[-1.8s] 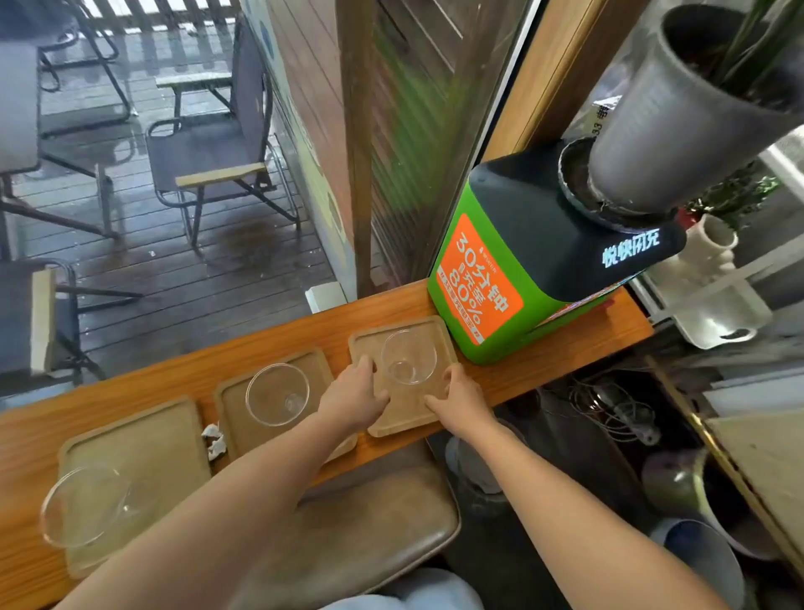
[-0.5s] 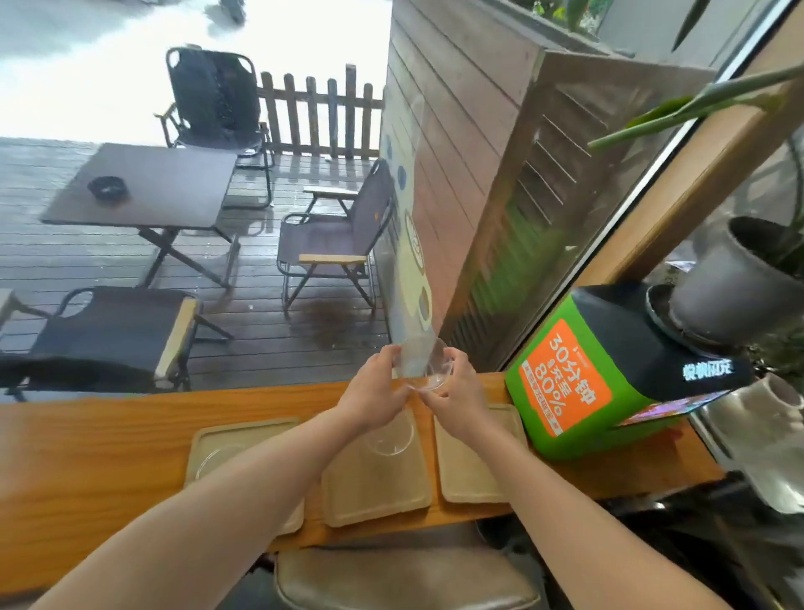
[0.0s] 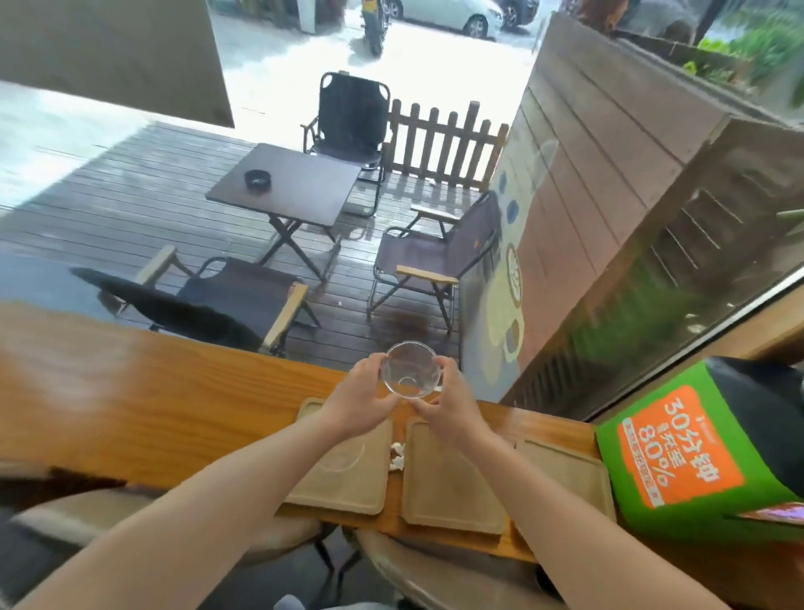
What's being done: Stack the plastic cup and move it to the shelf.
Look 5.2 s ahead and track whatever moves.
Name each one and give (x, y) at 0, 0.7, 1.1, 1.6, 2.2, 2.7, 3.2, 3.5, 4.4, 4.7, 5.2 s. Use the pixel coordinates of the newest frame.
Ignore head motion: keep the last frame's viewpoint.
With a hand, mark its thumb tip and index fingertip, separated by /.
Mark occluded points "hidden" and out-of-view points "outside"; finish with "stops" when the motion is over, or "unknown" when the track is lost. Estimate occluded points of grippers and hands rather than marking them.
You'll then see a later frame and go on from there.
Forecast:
clear plastic cup: (410, 371) (330, 416) (339, 434) (338, 446) (332, 449) stops
clear plastic cup: (479, 448) (479, 448) (479, 448) (479, 448) (479, 448) (479, 448) (479, 448) (479, 448) (478, 449) (457, 459) (382, 416)
left hand: (403, 393)/(394, 356) (319, 442)/(313, 402) (328, 458)/(321, 417) (330, 466)/(319, 422) (324, 468)/(316, 431) (313, 457)/(302, 418) (387, 431)/(387, 414) (444, 468)/(446, 455) (474, 467)/(463, 432) (453, 479)/(450, 440) (374, 445)/(374, 403)
right hand: (403, 399)/(424, 361) (322, 446)/(353, 398) (333, 461)/(361, 418) (337, 470)/(362, 427) (329, 473)/(354, 437) (343, 477)/(358, 441) (412, 460)/(416, 448) (467, 495)/(474, 487) (465, 469)/(489, 442) (442, 482)/(475, 452) (365, 443)/(402, 407)

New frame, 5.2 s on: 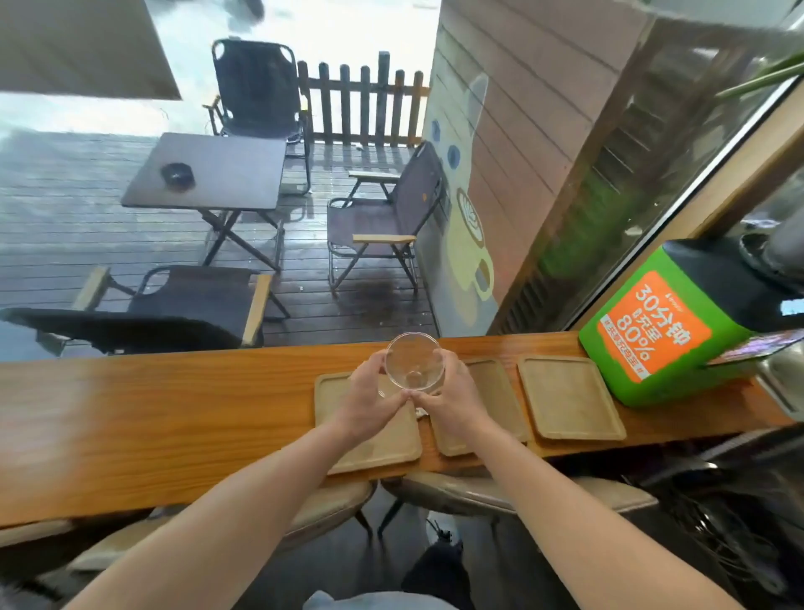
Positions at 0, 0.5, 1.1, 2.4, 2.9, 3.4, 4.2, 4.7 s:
clear plastic cup: (365, 413) (365, 413) (365, 413) (366, 411) (364, 409) (364, 399) (628, 459) outside
clear plastic cup: (413, 363) (358, 380) (366, 406) (366, 407) (365, 404) (364, 395) (634, 457) outside
clear plastic cup: (368, 416) (368, 416) (368, 416) (366, 415) (365, 413) (364, 402) (624, 464) outside
left hand: (414, 391)/(402, 354) (358, 409)/(338, 368) (365, 433)/(347, 386) (360, 424)/(351, 404) (368, 433)/(351, 405) (372, 427)/(353, 396) (615, 490)/(620, 468) outside
right hand: (404, 392)/(426, 352) (354, 409)/(381, 361) (358, 436)/(380, 388) (371, 429)/(383, 400) (371, 437)/(375, 397) (362, 422)/(367, 388) (597, 485)/(624, 462) outside

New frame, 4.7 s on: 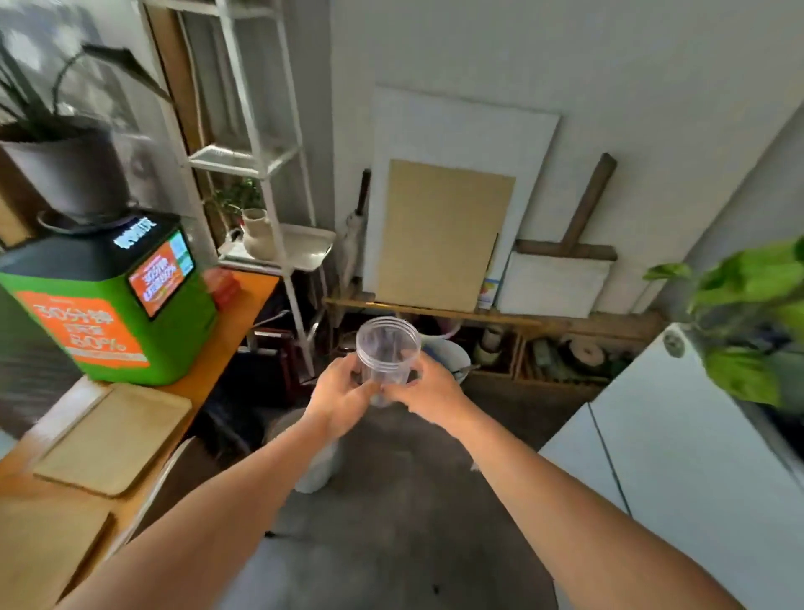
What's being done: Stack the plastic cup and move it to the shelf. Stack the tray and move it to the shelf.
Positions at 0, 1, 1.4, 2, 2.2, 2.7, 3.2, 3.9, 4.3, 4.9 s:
clear plastic cup: (387, 355) (391, 212) (379, 180) (313, 177) (308, 189) (305, 225) (305, 234) stops
clear plastic cup: (387, 350) (392, 207) (379, 175) (312, 174) (307, 185) (304, 222) (305, 232) stops
clear plastic cup: (387, 360) (391, 216) (379, 183) (313, 180) (309, 191) (305, 227) (305, 236) stops
left hand: (382, 382)/(377, 372) (388, 231)/(383, 223) (384, 194)/(374, 186) (322, 191)/(309, 186) (317, 201)/(303, 199) (311, 236)/(303, 233) (311, 243)/(298, 239) (314, 239)/(307, 241) (303, 236)/(299, 239) (248, 288)/(233, 290)
right hand: (370, 389)/(389, 355) (386, 226)/(401, 211) (378, 191)/(385, 178) (314, 186)/(318, 176) (309, 196)/(311, 187) (313, 233)/(309, 224) (314, 242)/(307, 233) (322, 236)/(322, 237) (311, 238)/(310, 239) (258, 278)/(253, 277)

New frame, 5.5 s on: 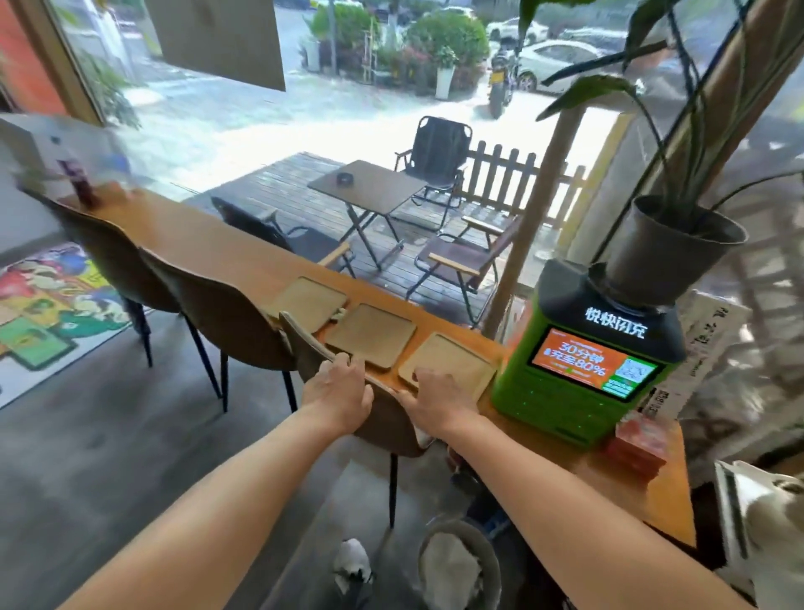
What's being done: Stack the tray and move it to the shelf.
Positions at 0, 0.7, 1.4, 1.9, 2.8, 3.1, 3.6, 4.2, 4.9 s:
darker square wooden tray: (372, 335) (372, 335) (372, 335) (372, 335) (375, 335) (373, 316) (334, 297) (301, 295) (304, 301)
left hand: (371, 380)/(360, 367) (370, 303)/(365, 299) (371, 290)/(372, 287) (348, 301)/(346, 301) (350, 323)/(343, 325) (345, 307)/(338, 305) (305, 287)/(307, 288) (270, 287)/(275, 287) (276, 295)/(276, 296)
right hand: (397, 388)/(409, 384) (390, 319)/(401, 317) (395, 304)/(406, 305) (386, 325)/(402, 331) (400, 343)/(414, 355) (397, 326)/(411, 339) (355, 304)/(372, 319) (316, 300)/(329, 310) (318, 305)/(339, 318)

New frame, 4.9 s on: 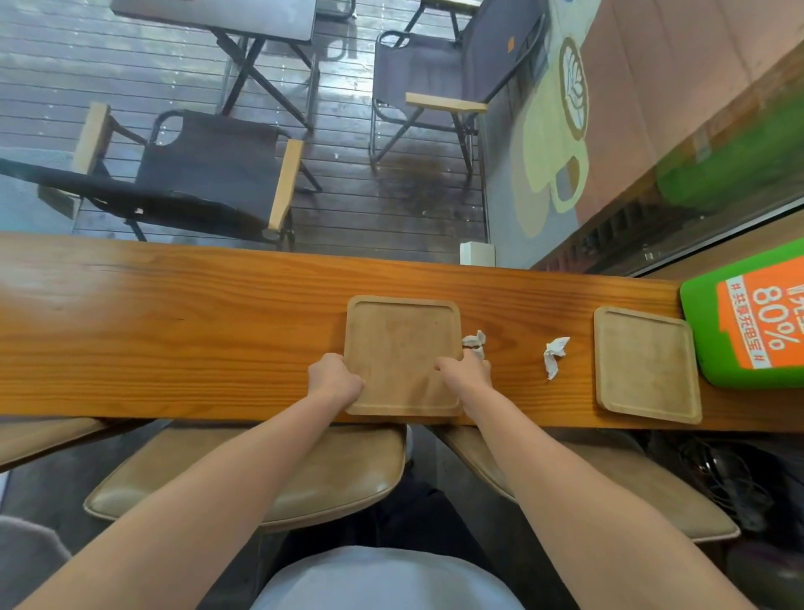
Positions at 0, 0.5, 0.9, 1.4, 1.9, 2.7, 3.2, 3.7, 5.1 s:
square wooden tray: (646, 365) (646, 365) (646, 365) (646, 365) (646, 365) (646, 365) (641, 363) (643, 362) (528, 317)
left hand: (363, 378)/(351, 370) (357, 379)/(347, 359) (343, 371)/(332, 349) (361, 346)/(353, 326) (508, 344)/(507, 342) (639, 393)/(629, 383) (622, 380)/(604, 373) (629, 371)/(606, 361) (510, 343)/(490, 334)
right hand: (439, 362)/(465, 353) (440, 358)/(467, 354) (436, 352)/(451, 349) (472, 357)/(474, 357) (585, 376)/(587, 394) (709, 398)/(699, 400) (678, 404)/(688, 404) (686, 391)/(677, 389) (576, 342)/(570, 341)

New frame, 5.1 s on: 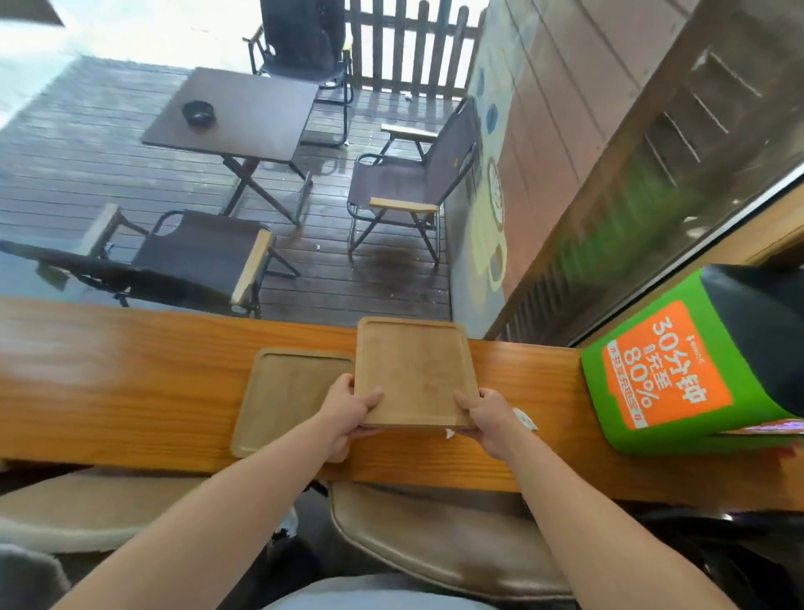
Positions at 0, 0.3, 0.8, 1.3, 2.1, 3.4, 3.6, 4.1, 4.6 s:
square wooden tray: (415, 372) (334, 373) (304, 374) (302, 400) (299, 401) (303, 402) (304, 403) (305, 404) (295, 402)
left hand: (383, 391)/(371, 384) (292, 385)/(285, 378) (259, 387)/(254, 377) (260, 417)/(253, 411) (244, 439)/(245, 432) (256, 396)/(251, 398) (258, 390)/(253, 401) (251, 389)/(245, 404) (249, 391)/(251, 391)
right hand: (453, 394)/(454, 396) (364, 401)/(374, 403) (335, 400)/(347, 397) (337, 422)/(341, 417) (333, 436)/(354, 429) (336, 413)/(360, 415) (335, 412)/(357, 416) (346, 411)/(367, 415) (329, 418)/(341, 418)

